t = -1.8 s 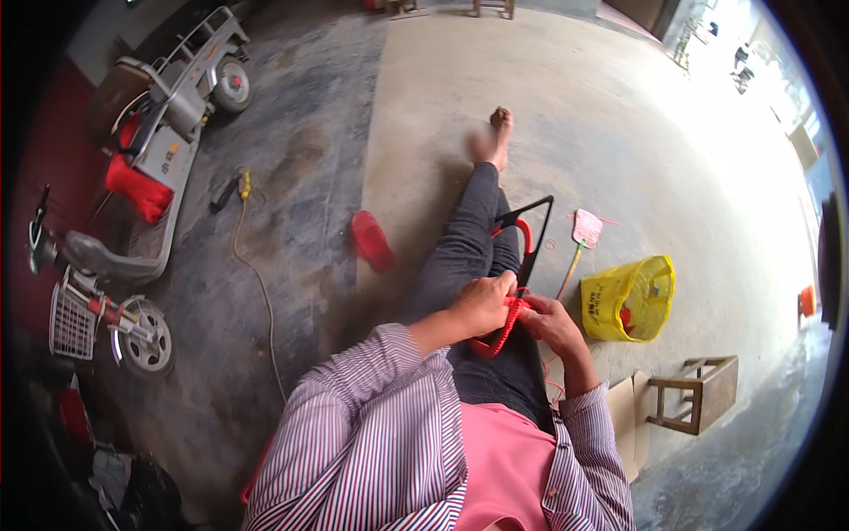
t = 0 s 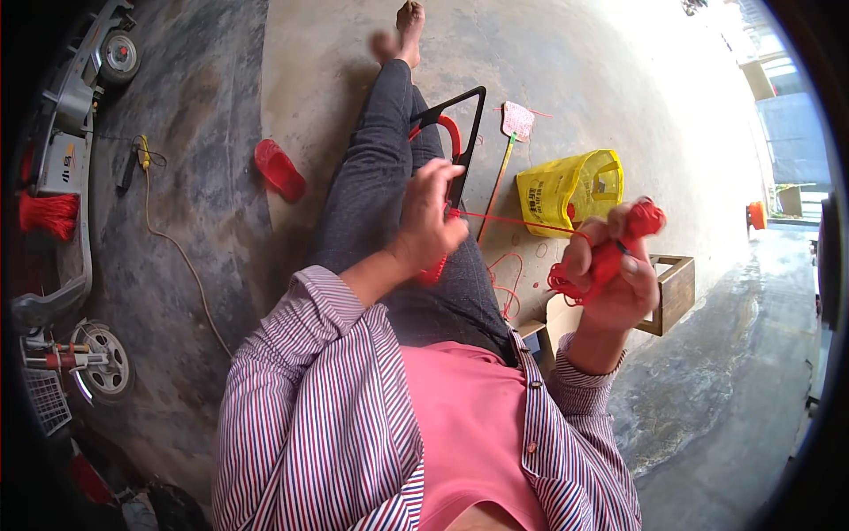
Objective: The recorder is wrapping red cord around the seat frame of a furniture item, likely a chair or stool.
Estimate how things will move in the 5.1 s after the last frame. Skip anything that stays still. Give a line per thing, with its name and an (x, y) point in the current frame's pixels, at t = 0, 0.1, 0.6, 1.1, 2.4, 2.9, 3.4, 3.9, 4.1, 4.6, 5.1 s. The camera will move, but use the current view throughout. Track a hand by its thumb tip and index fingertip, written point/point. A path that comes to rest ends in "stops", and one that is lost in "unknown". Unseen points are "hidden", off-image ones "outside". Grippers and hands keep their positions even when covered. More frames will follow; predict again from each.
black seat frame with red-wrapped ring: (448, 173) (450, 170) (441, 180) (448, 180) (453, 174) (446, 179) (449, 179) (455, 185) (451, 185) (447, 183) (451, 139)
bundle of red cord: (606, 255) (602, 271) (439, 221) (521, 194) (499, 261) (420, 231) (581, 233) (503, 230) (543, 225) (608, 265) (553, 286)
left hand: (459, 212)/(458, 180) (473, 215)/(478, 188) (434, 198)/(425, 206) (446, 181)/(448, 182) (481, 248)/(483, 228) (415, 204)/(429, 201) (446, 200)/(455, 190) (453, 212)/(466, 206) (452, 211)/(466, 207) (459, 231)/(462, 221) (522, 243)/(510, 224)
right hand: (627, 264)/(604, 226) (612, 287)/(586, 252) (443, 233)/(446, 214) (539, 196)/(530, 171) (532, 243)/(500, 245) (475, 209)/(467, 206) (602, 239)/(594, 220) (503, 225)/(497, 215) (530, 215)/(531, 206) (608, 243)/(605, 235) (562, 265)/(545, 258)

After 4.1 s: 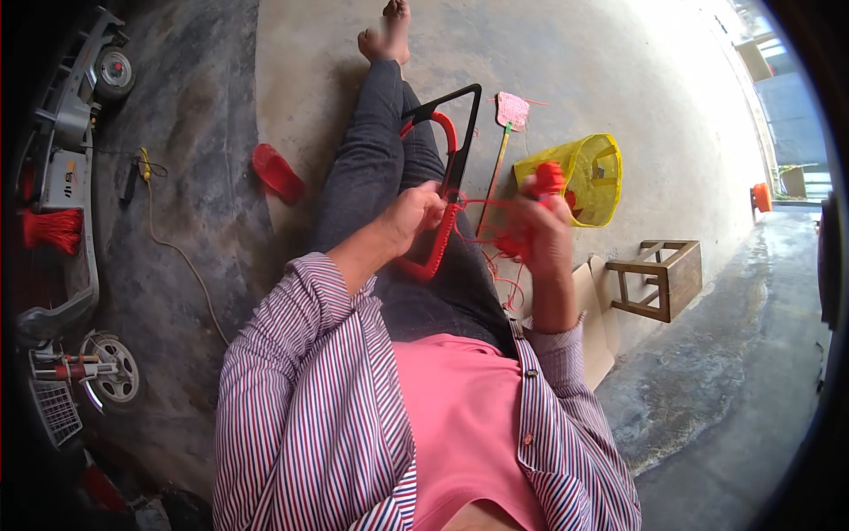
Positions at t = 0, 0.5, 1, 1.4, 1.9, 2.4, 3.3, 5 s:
black seat frame with red-wrapped ring: (440, 177) (435, 174) (431, 128) (350, 172) (307, 201) (258, 221) (277, 236) (275, 233)
bundle of red cord: (533, 210) (606, 248) (549, 273) (475, 218) (442, 246) (459, 280) (459, 275) (484, 242)
left hand: (443, 202)/(457, 197) (450, 222)/(454, 211) (513, 229)/(499, 211) (447, 229)/(431, 225) (395, 209)/(390, 226) (323, 189)/(323, 202) (354, 237)/(351, 245) (363, 251)/(361, 255)
right hand: (520, 201)/(520, 192) (604, 226)/(600, 217) (557, 250)/(539, 244) (459, 200)/(448, 208) (420, 237)/(405, 242) (451, 265)/(443, 276) (454, 263)/(448, 269) (480, 224)/(467, 229)

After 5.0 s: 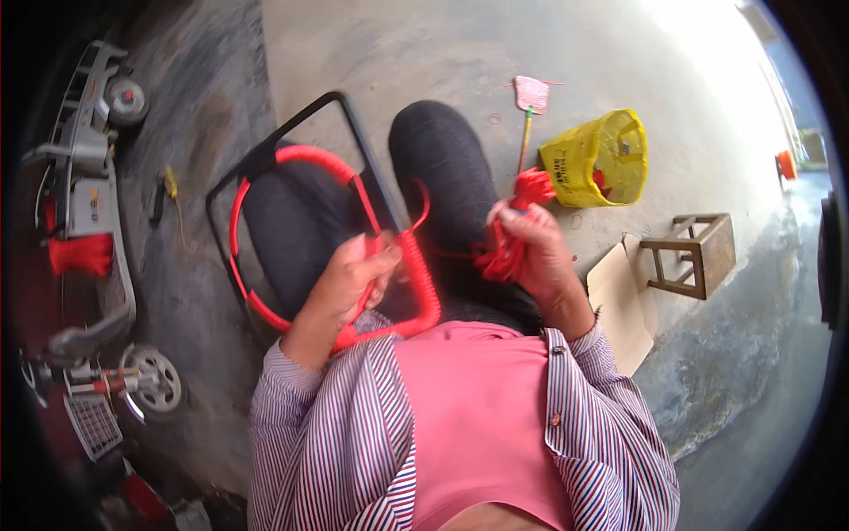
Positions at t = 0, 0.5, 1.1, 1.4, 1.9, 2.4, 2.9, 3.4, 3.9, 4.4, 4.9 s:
black seat frame with red-wrapped ring: (308, 236) (314, 244) (321, 239) (320, 240) (319, 240) (334, 228) (341, 233) (331, 235) (324, 236) (316, 236) (327, 237)
bundle of red cord: (513, 228) (458, 238) (546, 200) (508, 258) (452, 257) (395, 236) (495, 231) (503, 232) (562, 205) (552, 211) (538, 199)
left hand: (395, 247)/(394, 251) (390, 238)/(396, 259) (398, 237)/(403, 251) (396, 254)/(390, 233) (405, 278)/(398, 273) (355, 254)/(371, 229) (356, 248)/(369, 218) (363, 248)/(371, 220) (409, 252)/(412, 242) (401, 227)/(407, 247) (403, 226)/(411, 244)
right hand: (508, 211)/(496, 217) (435, 237)/(431, 247) (558, 167)/(534, 160) (515, 268)/(500, 255) (439, 223)/(447, 158) (404, 239)/(401, 215) (502, 227)/(496, 219) (516, 236)/(511, 225) (556, 183)/(548, 186) (538, 198)/(543, 213) (538, 182)/(533, 180)

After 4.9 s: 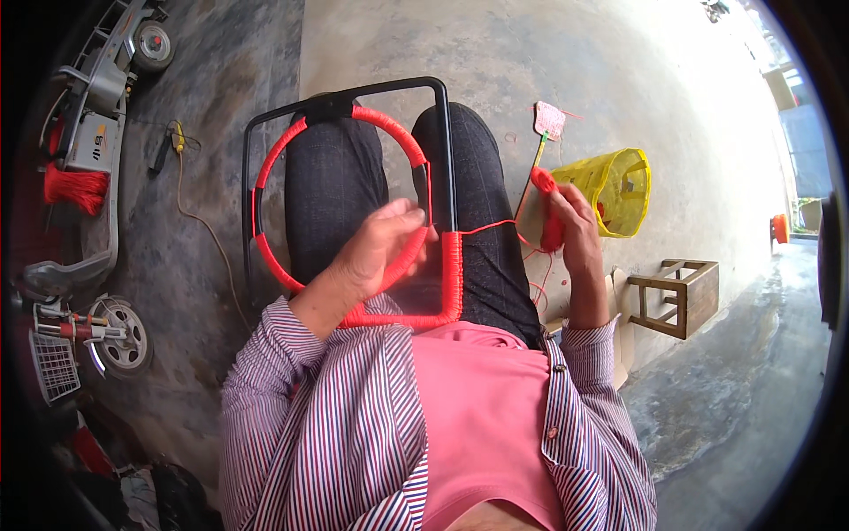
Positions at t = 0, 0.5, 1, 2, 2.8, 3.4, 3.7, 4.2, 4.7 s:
bundle of red cord: (549, 212) (413, 205) (447, 241) (537, 251) (469, 262) (500, 207) (602, 221) (496, 249) (529, 243)
left hand: (423, 212)/(427, 231) (408, 223)/(425, 210) (409, 243)/(414, 215) (439, 230)/(438, 241) (436, 267)/(428, 256) (420, 225)/(417, 221) (435, 224)/(434, 212) (453, 236)/(441, 231) (466, 232)/(457, 235)
right hand: (552, 197)/(547, 194) (478, 202)/(469, 197) (489, 238)/(487, 232) (523, 248)/(527, 237) (477, 231)/(478, 185) (519, 216)/(520, 206) (617, 214)/(606, 204) (488, 242)/(480, 236) (519, 227)/(522, 229)

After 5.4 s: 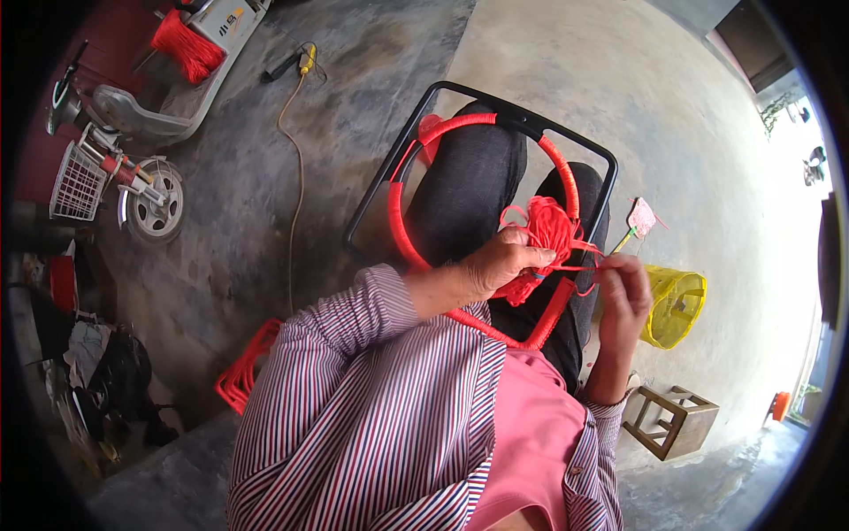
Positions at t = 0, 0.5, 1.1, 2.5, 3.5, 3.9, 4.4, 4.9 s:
bundle of red cord: (540, 246) (553, 290) (686, 337) (558, 306) (551, 267) (594, 274) (696, 332) (583, 312)
left hand: (551, 247)/(559, 253) (553, 296)/(554, 273) (549, 278)/(546, 273) (532, 258)/(543, 237) (549, 274)/(545, 265) (563, 266)/(555, 257) (535, 249)/(544, 230) (545, 274)/(547, 263)
right hand: (605, 272)/(605, 261) (555, 300)/(551, 290) (722, 328)/(716, 321) (547, 304)/(549, 282) (607, 258)/(611, 236) (601, 267)/(604, 256) (715, 321)/(711, 313) (570, 310)/(561, 311)

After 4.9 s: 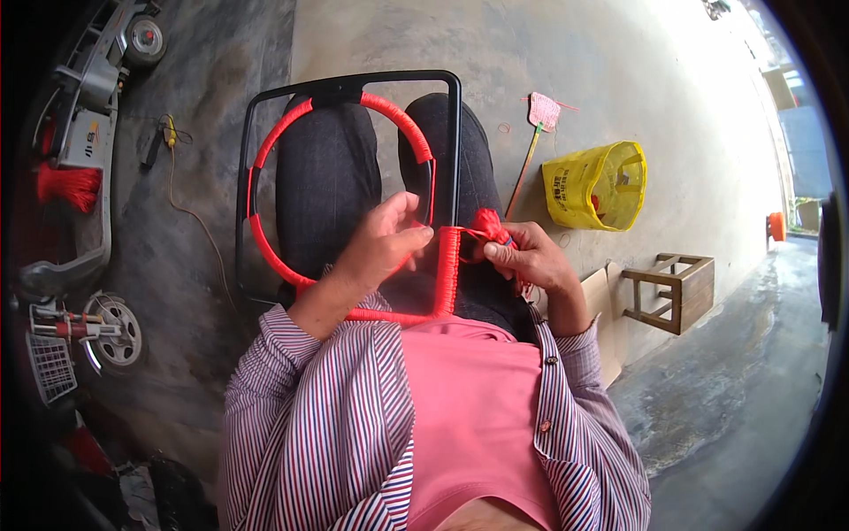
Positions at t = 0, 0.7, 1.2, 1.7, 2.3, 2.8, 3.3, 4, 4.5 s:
black seat frame with red-wrapped ring: (344, 199) (354, 182) (365, 190) (353, 190) (359, 189) (346, 195) stops
bundle of red cord: (501, 246) (568, 261) (435, 168) (429, 187) (410, 185) (402, 178) (667, 286) (578, 232) (481, 251)
left hand: (432, 231)/(433, 216) (432, 206)/(430, 208) (374, 187)/(388, 162) (385, 208)/(389, 189) (367, 210)/(382, 179) (412, 223)/(423, 192) (415, 211)/(424, 195) (423, 219)/(421, 214) (407, 189)/(431, 191)
right hand: (484, 251)/(479, 254) (561, 246)/(560, 248) (452, 195)/(454, 174) (467, 197)/(483, 180) (439, 253)/(448, 242) (433, 245)/(449, 222) (705, 282)/(689, 273) (574, 216)/(571, 204) (450, 262)/(438, 226)

